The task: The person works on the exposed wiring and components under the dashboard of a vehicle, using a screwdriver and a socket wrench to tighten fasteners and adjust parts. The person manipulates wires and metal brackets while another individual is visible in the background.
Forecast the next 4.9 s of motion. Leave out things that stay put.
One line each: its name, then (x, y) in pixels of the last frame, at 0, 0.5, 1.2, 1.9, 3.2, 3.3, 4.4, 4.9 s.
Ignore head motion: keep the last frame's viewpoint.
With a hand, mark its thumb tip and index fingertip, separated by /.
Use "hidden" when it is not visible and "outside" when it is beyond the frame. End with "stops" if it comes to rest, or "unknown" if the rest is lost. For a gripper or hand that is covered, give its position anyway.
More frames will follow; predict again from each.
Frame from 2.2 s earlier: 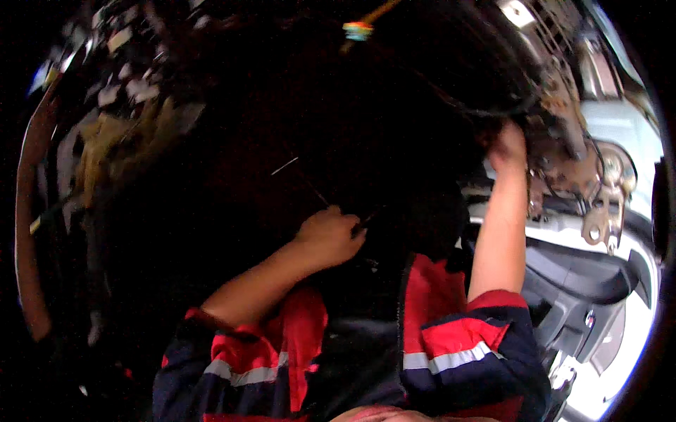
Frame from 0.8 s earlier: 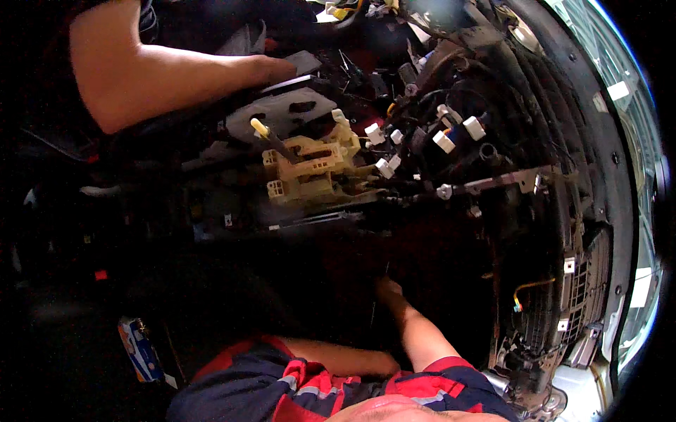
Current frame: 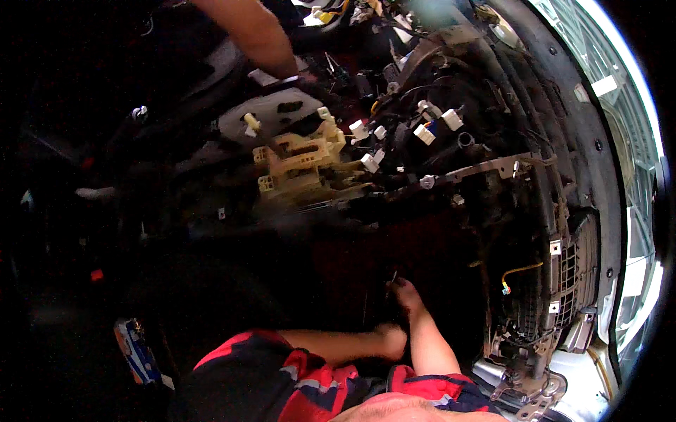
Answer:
ratchet wrench with dark handle: hidden hidden hidden hidden (345, 63) (345, 63) (373, 133) (424, 276)
short screwdriver with dark handle: (394, 277) (423, 304) hidden hidden hidden hidden hidden hidden
left hand: (396, 353)/(390, 348) (423, 310)/(412, 309) (420, 335)/(409, 340) (372, 362)/(369, 362) (390, 359)/(390, 357) (389, 358)/(389, 356) (393, 356)/(393, 353) (385, 361)/(384, 360)
right hand: (390, 286)/(392, 280) (425, 305)/(422, 304) (439, 304)/(440, 297) (395, 300)/(405, 294) (400, 228)/(396, 215) (401, 227)/(396, 214) (403, 167)/(395, 194) (421, 298)/(415, 295)

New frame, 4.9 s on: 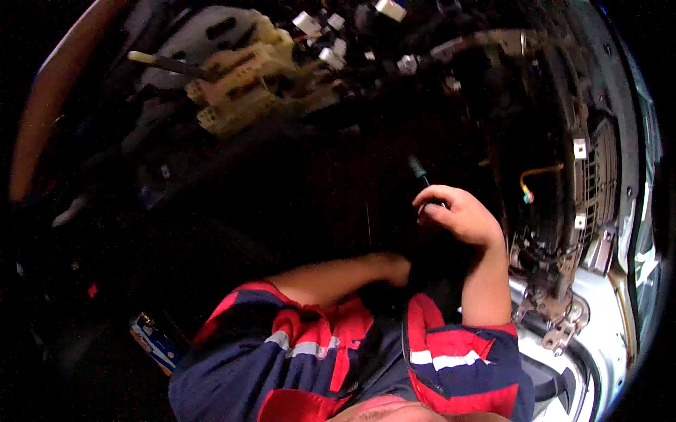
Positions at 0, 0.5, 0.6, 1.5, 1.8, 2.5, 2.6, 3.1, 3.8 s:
ratchet wrench with dark handle: (425, 181) (441, 222) (442, 225) (414, 213) (423, 219) (433, 231) (433, 230) (430, 234) (438, 234)
chrome socket with extension bar: hidden hidden hidden outside outside (312, 55) (310, 57) (325, 90) (296, 71)
left hand: (399, 281)/(399, 278) (408, 263)/(404, 250) (413, 255)/(408, 244) (420, 228)/(419, 221) (424, 233)/(421, 231) (433, 238)/(424, 239) (432, 238)/(424, 239) (426, 237)/(420, 238) (435, 244)/(426, 247)
right hand: (425, 209)/(418, 206) (443, 206)/(437, 214) (443, 208)/(438, 217) (424, 204)/(424, 198) (428, 87)/(424, 60) (300, 61)/(323, 56) (298, 65)/(325, 62) (301, 99)/(338, 108) (255, 93)/(286, 68)

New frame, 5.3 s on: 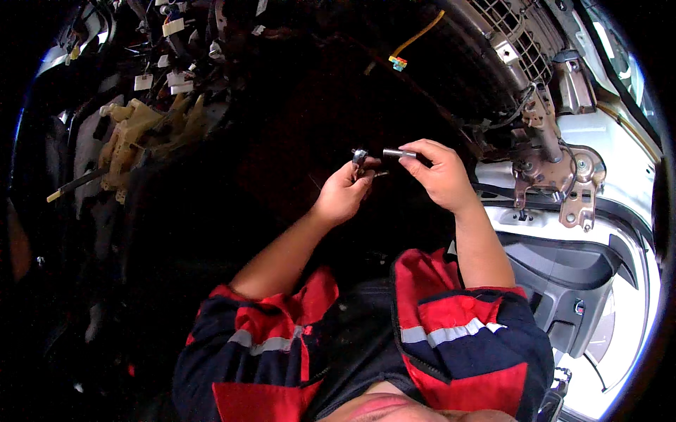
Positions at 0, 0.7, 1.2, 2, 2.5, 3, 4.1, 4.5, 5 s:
ratchet wrench with dark handle: (358, 164) (346, 152) (315, 154) (378, 215) (378, 229) (381, 226) hidden hidden hidden
chrome socket with extension bar: (400, 154) (370, 175) (410, 224) (399, 211) (387, 231) (386, 227) hidden hidden hidden
left hand: (371, 171)/(376, 164) (361, 162)/(363, 171) (325, 158)/(323, 162) (388, 224)/(381, 219) (384, 231)/(375, 245) (379, 224)/(374, 249) (400, 227)/(391, 239) (398, 222)/(386, 235) (388, 201)/(385, 220)
right hand: (405, 157)/(405, 150) (373, 178)/(383, 186) (411, 228)/(418, 237) (409, 217)/(404, 211) (397, 235)/(388, 230) (397, 228)/(390, 223) (394, 236)/(399, 223) (389, 231)/(395, 214) (385, 217)/(387, 191)

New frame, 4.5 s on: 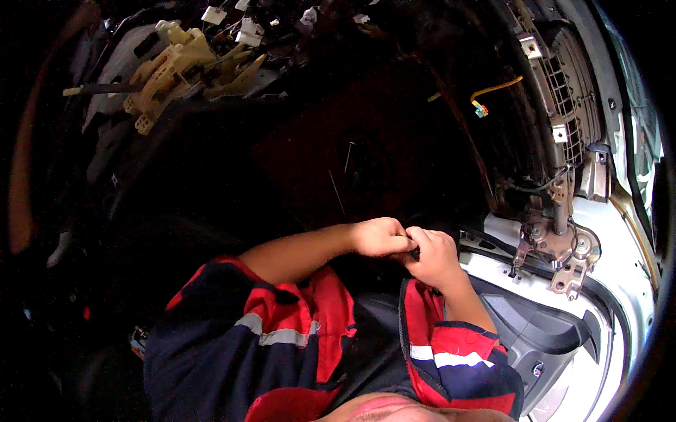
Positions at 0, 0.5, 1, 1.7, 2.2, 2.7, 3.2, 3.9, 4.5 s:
ratchet wrench with dark handle: hidden hidden hidden hidden hidden hidden (381, 155) (399, 230) (486, 217)
chrome socket with extension bar: hidden hidden hidden (412, 251) (408, 235) (383, 149) (359, 143) (386, 190) hidden
left hand: (413, 246)/(395, 254) (410, 224)/(400, 240) (397, 238)/(402, 256) (402, 253)/(398, 260) (414, 242)/(405, 246) (392, 168)/(392, 174) (374, 151)/(381, 151) (400, 200)/(407, 191) (394, 210)/(393, 207)
right hand: (401, 252)/(411, 237) (402, 238)/(413, 214) (402, 263)/(397, 232) (422, 252)/(420, 247) (420, 233)/(425, 239) (410, 123)/(400, 125) (375, 161)/(379, 141) (413, 213)/(398, 208) (503, 204)/(493, 201)

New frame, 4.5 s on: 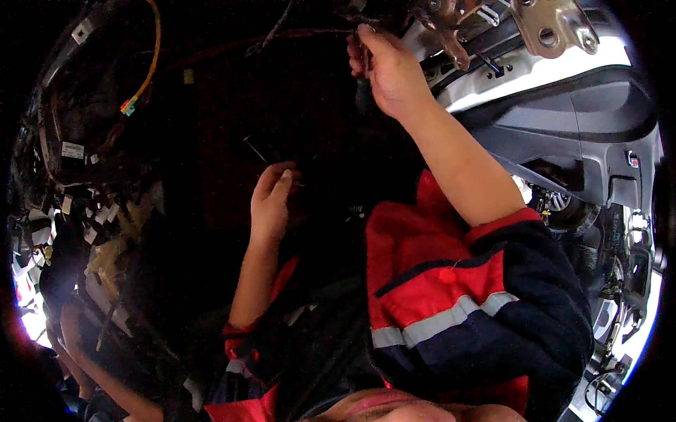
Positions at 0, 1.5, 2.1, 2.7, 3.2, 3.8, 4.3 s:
ratchet wrench with dark handle: (364, 65) hidden (357, 10) (308, 68) (309, 42) (324, 14) hidden
left hand: (287, 171)/(291, 164) (302, 176)/(303, 172) (305, 179)/(304, 173) (328, 62)/(312, 53) (330, 39)/(318, 32) (337, 12)/(328, 7) (338, 10)/(322, 13)
right hand: (359, 34)/(350, 44) outside (342, 18)/(353, 14) (327, 36)/(334, 27) (365, 11)/outside (368, 24)/outside (342, 69)/(348, 55)

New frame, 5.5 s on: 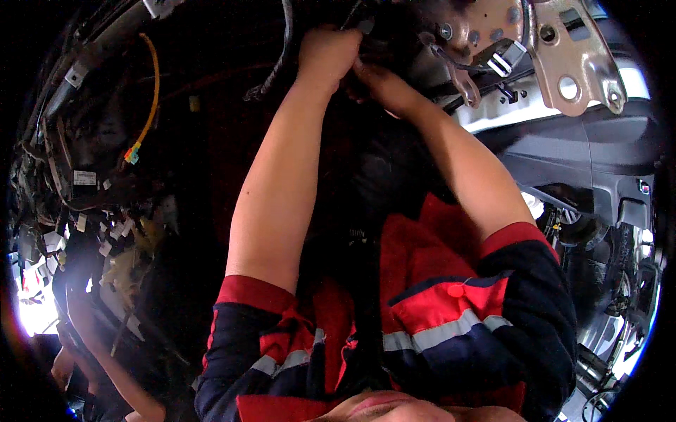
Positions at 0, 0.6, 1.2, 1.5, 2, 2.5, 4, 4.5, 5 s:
ratchet wrench with dark handle: hidden (359, 55) (337, 81) hidden hidden hidden hidden hidden hidden
chrome socket with extension bar: hidden hidden hidden (310, 127) (271, 190) (246, 182) (251, 180) stops
left hand: (355, 36)/(349, 44) (341, 27)/(346, 37) (313, 46)/(324, 49) (300, 146)/(309, 156) (280, 212)/(285, 212) (254, 208)/(264, 205) (259, 201)/(269, 200) (261, 199)/(269, 200) (264, 196)/(271, 197)
right hand: (353, 60)/(342, 81) (369, 78)/(384, 65) (361, 79)/(358, 48) (373, 27)/(370, 21) outside (369, 9)/outside (381, 13)/outside (380, 18)/(385, 3) (377, 13)/outside

